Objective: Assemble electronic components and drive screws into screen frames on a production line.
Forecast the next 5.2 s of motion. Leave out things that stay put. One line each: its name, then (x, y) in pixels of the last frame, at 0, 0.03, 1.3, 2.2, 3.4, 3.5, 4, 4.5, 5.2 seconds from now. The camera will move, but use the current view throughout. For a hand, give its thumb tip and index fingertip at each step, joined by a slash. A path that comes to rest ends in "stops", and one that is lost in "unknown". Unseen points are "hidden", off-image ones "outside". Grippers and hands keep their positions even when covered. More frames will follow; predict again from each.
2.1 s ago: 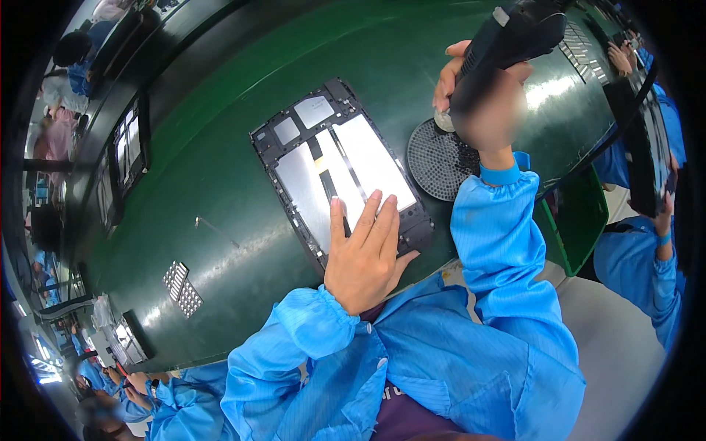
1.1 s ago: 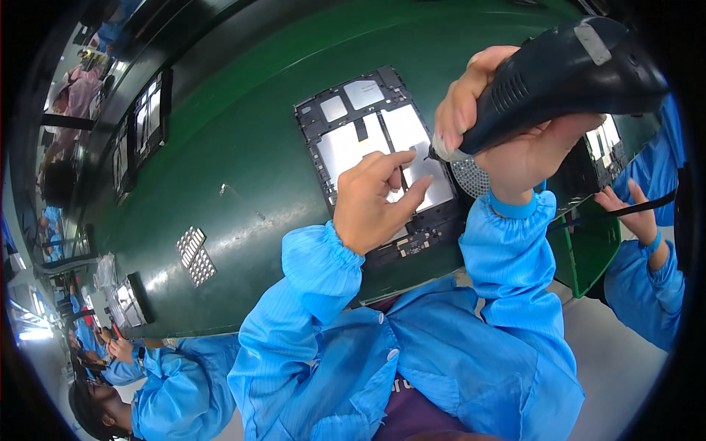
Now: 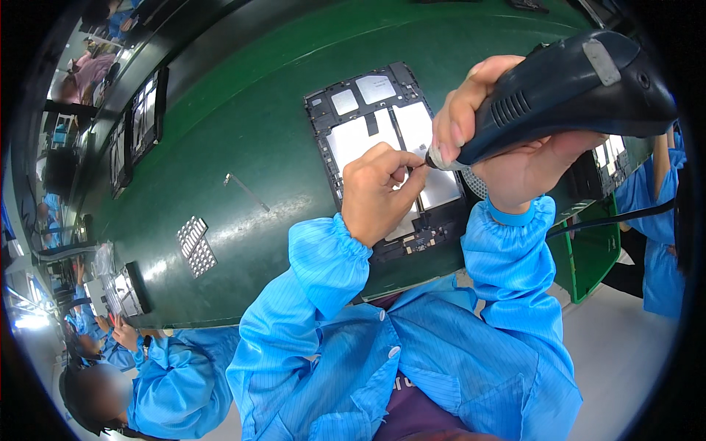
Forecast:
black electric screwdriver: hidden hidden (519, 120) (346, 47) (288, 75) (291, 72) (581, 81) (551, 66) (545, 67)
black tablet screen frame with silver panels: (386, 161) (386, 161) (386, 161) (386, 161) (386, 161) (386, 161) (386, 166) (395, 192) (396, 192)
left hand: (422, 172)/(417, 164) (421, 172)/(416, 164) (290, 208)/(283, 203) (335, 148)/(334, 141) (331, 148)/(327, 142) (331, 147)/(326, 141) (327, 151)/(301, 90) (323, 168)/(316, 116) (323, 166)/(315, 118)

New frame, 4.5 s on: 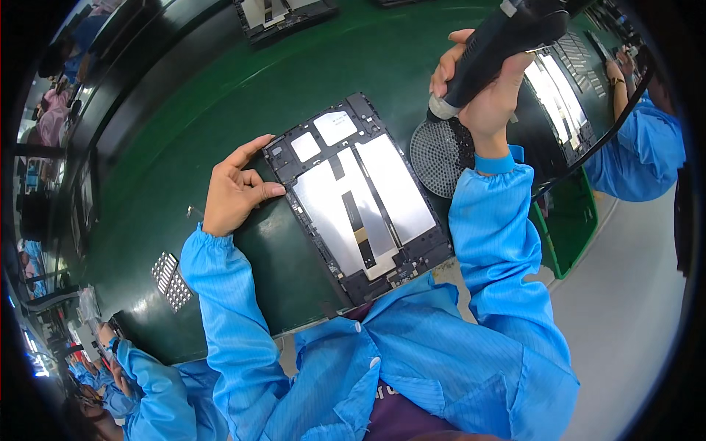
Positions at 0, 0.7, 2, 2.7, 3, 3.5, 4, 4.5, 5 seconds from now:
black electric screwdriver: (494, 50) (488, 52) (265, 102) (258, 123) (374, 120) (532, 247) (414, 105) (386, 110) (362, 123)
black tablet screen frame with silver panels: (355, 201) (357, 201) (372, 195) (375, 192) (373, 189) (352, 199) (193, 163) (140, 120) (121, 145)
black tablet screen frame with silver panels: (285, 15) (285, 15) (285, 15) (285, 15) (285, 15) (285, 15) (285, 15) (285, 15) (192, 26)
left hand: (282, 187)/(270, 137) (281, 186)/(269, 138) (297, 181)/(283, 137) (299, 181)/(287, 135) (291, 183)/(274, 148) (368, 288)/(308, 250) (138, 245)/(141, 218) (137, 146)/(110, 138) (175, 102)/(177, 74)
right hand: (536, 63)/(450, 35) (523, 64)/(439, 41) (321, 86)/(227, 119) (315, 128)/(224, 149) (408, 138)/(340, 72) (512, 301)/(490, 278) (346, 188)/(339, 121) (327, 178)/(328, 135) (323, 192)/(321, 140)

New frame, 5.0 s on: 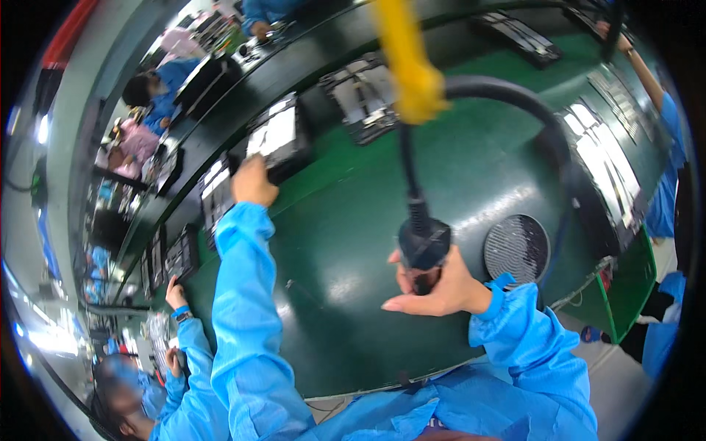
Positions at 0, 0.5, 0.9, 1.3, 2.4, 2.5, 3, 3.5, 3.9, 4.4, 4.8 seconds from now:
black electric screwdriver: (424, 248) (476, 201) (484, 204) (488, 205) (492, 210) (489, 210) (554, 191) (565, 169) (557, 162) (561, 189) (465, 246)
black tablet screen frame with silver panels: (276, 135) (334, 253) (390, 290) (403, 279) stops
small metal bracket: (290, 283) (290, 283) (290, 283) (292, 279) (335, 299) (331, 304) (329, 315) (402, 304) (413, 300) (391, 293) (367, 260)
thin clear backing strip: (307, 295) (306, 294) (305, 293) (304, 293) hidden hidden hidden (309, 329) (309, 329) (309, 329) hidden
left hand: (264, 184)/(264, 159) (316, 307)/(320, 282) (405, 356)/(361, 327) (304, 295)/(292, 292) (335, 309)/(329, 299) (328, 311)/(324, 304) (329, 319)/(323, 320) (401, 307)/(395, 312) (411, 306)/(406, 308) (387, 298)/(381, 294) (360, 269)/(360, 266)
right hand: (389, 303)/(391, 261) (412, 250)/(426, 232) (433, 232)/(443, 209) (437, 232)/(449, 210) (438, 233)/(450, 210) (433, 238)/(446, 213) (490, 215)/(504, 160) (515, 181)/(527, 156) (505, 179)/(517, 157) (511, 190)/(523, 162) (417, 252)/(425, 204)

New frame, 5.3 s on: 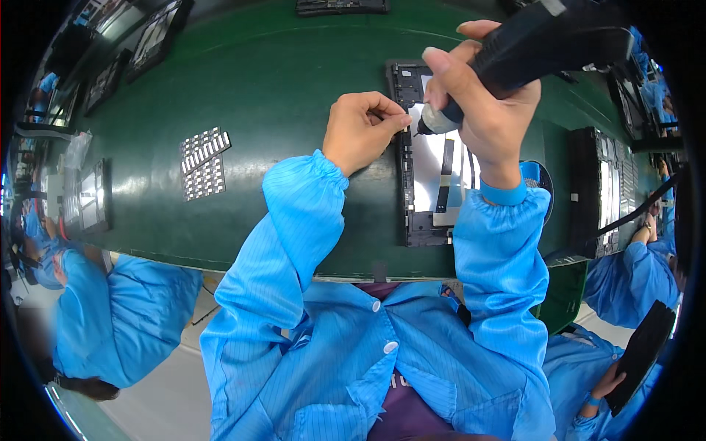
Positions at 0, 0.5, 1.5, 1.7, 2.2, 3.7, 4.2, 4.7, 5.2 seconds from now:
black electric screwdriver: (524, 57) (498, 48) (626, 162) (608, 161) (604, 156) (475, 22) (471, 27) (588, 122) (554, 135)
black tablet screen frame with silver panels: (441, 157) (441, 157) (441, 157) (441, 157) (441, 157) (441, 157) (441, 157) (443, 149) outside
left hand: (405, 120)/(400, 119) (400, 119)/(395, 118) (398, 118)/(387, 119) (392, 120)/(381, 120) (389, 119)/(379, 119) (394, 115)/(392, 116) (393, 115)/(392, 117) (425, 224)/(433, 201) (346, 54)/(341, 29)
right hand: (437, 62)/(458, 25) (415, 54)/(434, 25) (591, 126)/(605, 115) (578, 135)/(589, 130) (568, 132)/(583, 127) (401, 35)/(419, 15) (389, 47)/(406, 28) (543, 91)/(562, 78) (483, 132)/(508, 108)

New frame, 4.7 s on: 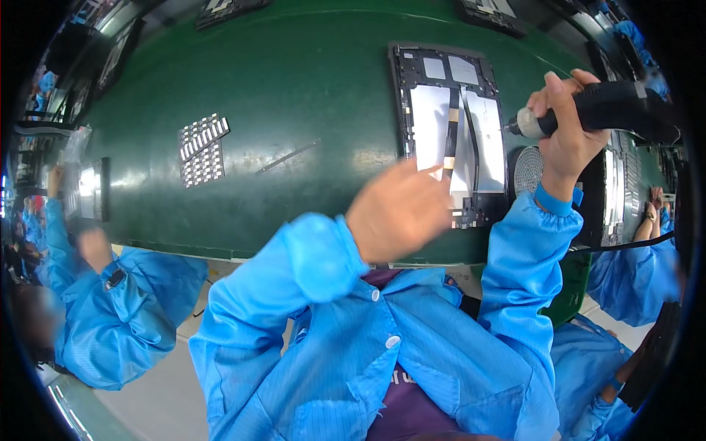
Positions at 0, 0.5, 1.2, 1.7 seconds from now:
black electric screwdriver: (596, 110) (562, 124) (519, 121) (511, 108)
black tablet screen frame with silver panels: (452, 136) outside outside outside
black tablet screen frame with silver panels: (232, 9) (232, 9) outside outside
left hand: (434, 213)/(441, 189) (353, 43)/(348, 19) (187, 44)/(199, 24) (155, 26)/(161, 8)
right hand: (551, 79)/(569, 66) (492, 119)/(516, 96) (470, 128)/(491, 105) (467, 116)/(483, 105)

